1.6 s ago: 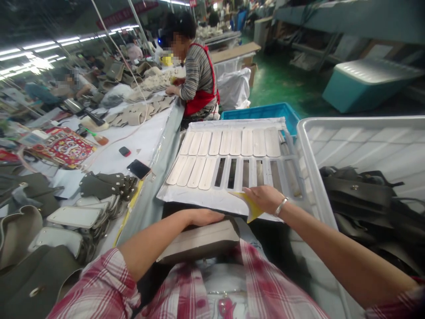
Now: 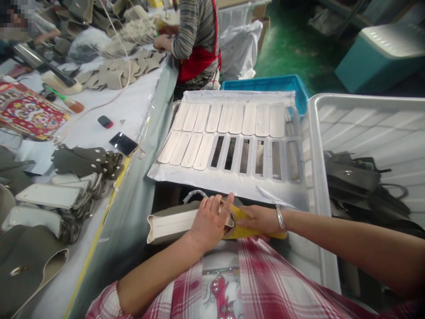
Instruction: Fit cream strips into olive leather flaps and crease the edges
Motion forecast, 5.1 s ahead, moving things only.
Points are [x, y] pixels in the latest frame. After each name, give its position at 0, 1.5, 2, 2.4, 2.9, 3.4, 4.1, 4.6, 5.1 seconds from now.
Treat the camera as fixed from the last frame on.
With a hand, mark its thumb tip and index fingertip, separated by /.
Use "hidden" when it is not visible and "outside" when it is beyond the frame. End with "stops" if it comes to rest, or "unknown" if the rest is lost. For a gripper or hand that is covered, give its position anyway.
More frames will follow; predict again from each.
yellow plastic creasing tool: [246, 227] [262, 207] [225, 184] [196, 206] [162, 201] [145, 198] [144, 198] [149, 196] [155, 197]
olive leather bag body with cream insert: [189, 222] [184, 224] [182, 224] [179, 230] [177, 228] [175, 223] [167, 219] [172, 220] [174, 221]
left hand: [227, 223]/[231, 194] [221, 235]/[217, 204] [222, 237]/[219, 208] [119, 232]/[134, 214] [138, 226]/[143, 213] [140, 225]/[158, 220] unknown
right hand: [236, 223]/[238, 222] [249, 204]/[248, 200] [211, 189]/[208, 187] [183, 212]/[190, 203] [145, 206]/[157, 202] [129, 221]/[144, 212] [132, 225]/[145, 215] [134, 223]/[147, 214] [138, 217]/[152, 212]

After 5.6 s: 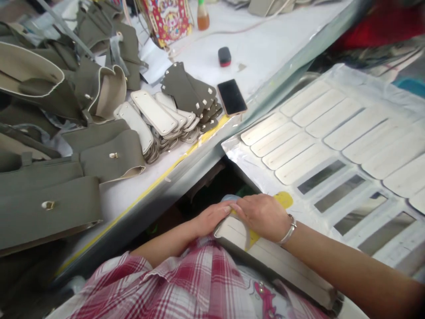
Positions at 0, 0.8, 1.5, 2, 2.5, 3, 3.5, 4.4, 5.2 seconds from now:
yellow plastic creasing tool: [264, 215] [278, 227] [332, 300] outside [240, 314] [205, 283] [200, 256] [213, 252] [209, 255]
olive leather bag body with cream insert: [276, 261] [270, 264] [276, 269] [265, 279] [267, 280] [261, 276] [266, 271] [284, 266] [268, 255]
left hand: [229, 206]/[242, 208] [221, 213]/[235, 206] [228, 218]/[244, 216] [212, 213]/[227, 206] [202, 204]/[230, 212] [194, 212]/[224, 208] [205, 210]/[227, 208] [226, 210]/[234, 208] [242, 225]/[241, 214]
right hand: [232, 205]/[241, 210] [242, 210]/[253, 217] [296, 253]/[294, 257] outside/[269, 314] [243, 285]/[240, 279] [207, 259]/[201, 268] [204, 246]/[200, 246] [217, 245]/[210, 238] [217, 247]/[211, 255]

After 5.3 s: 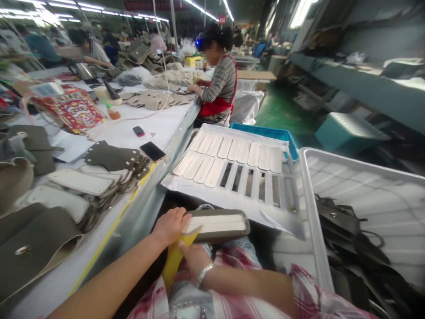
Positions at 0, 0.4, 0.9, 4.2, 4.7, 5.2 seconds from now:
yellow plastic creasing tool: [175, 253] [173, 253] [255, 213] hidden hidden [270, 208]
olive leather bag body with cream insert: [209, 225] [216, 218] [208, 236] [150, 248] stops
olive oval leather panel with metal studs: [112, 156] [112, 156] [112, 156] [112, 156] [112, 156] [196, 243]
left hand: [188, 215]/[185, 216] [192, 212]/[185, 216] [166, 218]/[174, 210] [55, 230]/[48, 221] outside unknown
right hand: [176, 240]/[177, 255] [179, 237]/[178, 247] [264, 207]/[257, 203] unknown

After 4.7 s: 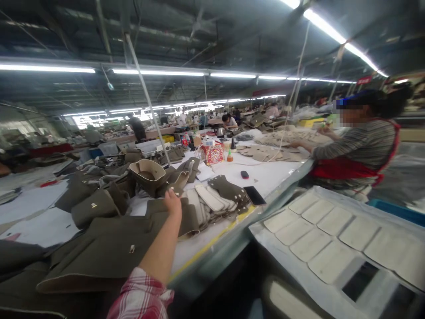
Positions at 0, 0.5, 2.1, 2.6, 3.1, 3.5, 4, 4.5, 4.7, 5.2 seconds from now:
olive oval leather panel with metal studs: [227, 188] outside outside outside outside outside outside outside outside outside

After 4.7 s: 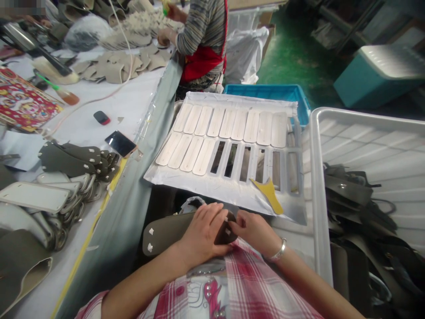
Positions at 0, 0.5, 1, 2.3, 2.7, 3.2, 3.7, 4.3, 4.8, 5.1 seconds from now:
olive oval leather panel with metal studs: [189, 232] [178, 238] [170, 236] [169, 236] [177, 234] [184, 233] [183, 229] [181, 234] [182, 231] [183, 229]
left hand: [228, 247]/[227, 214] [135, 242]/[135, 237] [131, 240]/[133, 245] [137, 239]/[130, 240] [142, 236]/[133, 238] [172, 261]/[170, 217] [158, 256]/[157, 219] [153, 257]/[154, 222] [154, 259]/[159, 233] [155, 258]/[161, 231]
right hand: [231, 223]/[242, 228] [209, 223]/[213, 202] [149, 252]/[143, 223] [144, 251]/[139, 229] [173, 251]/[166, 219] [187, 249]/[178, 218] [185, 246]/[178, 217] [180, 248]/[176, 218] stops

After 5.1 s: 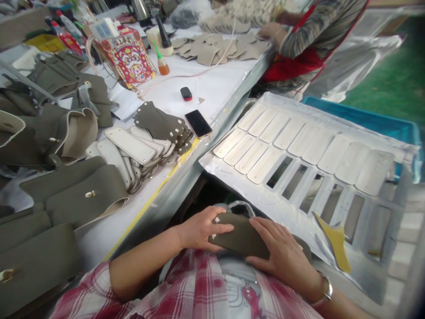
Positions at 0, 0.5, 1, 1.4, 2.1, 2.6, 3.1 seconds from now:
olive oval leather panel with metal studs: [258, 240] [251, 243] [260, 247] [263, 247] [261, 250] [255, 255] [258, 260]
left hand: [220, 252]/[231, 228] [293, 289]/[293, 248] [310, 283]/[311, 247] [307, 282]/[314, 246] [311, 311]/[307, 249] [232, 279]/[234, 242] [242, 298]/[243, 261]
right hand: [247, 255]/[247, 221] [309, 263]/[295, 242] [325, 265]/[309, 251] [317, 263]/[307, 247] [322, 269]/[312, 249] [249, 271]/[245, 244] [269, 291]/[263, 267]

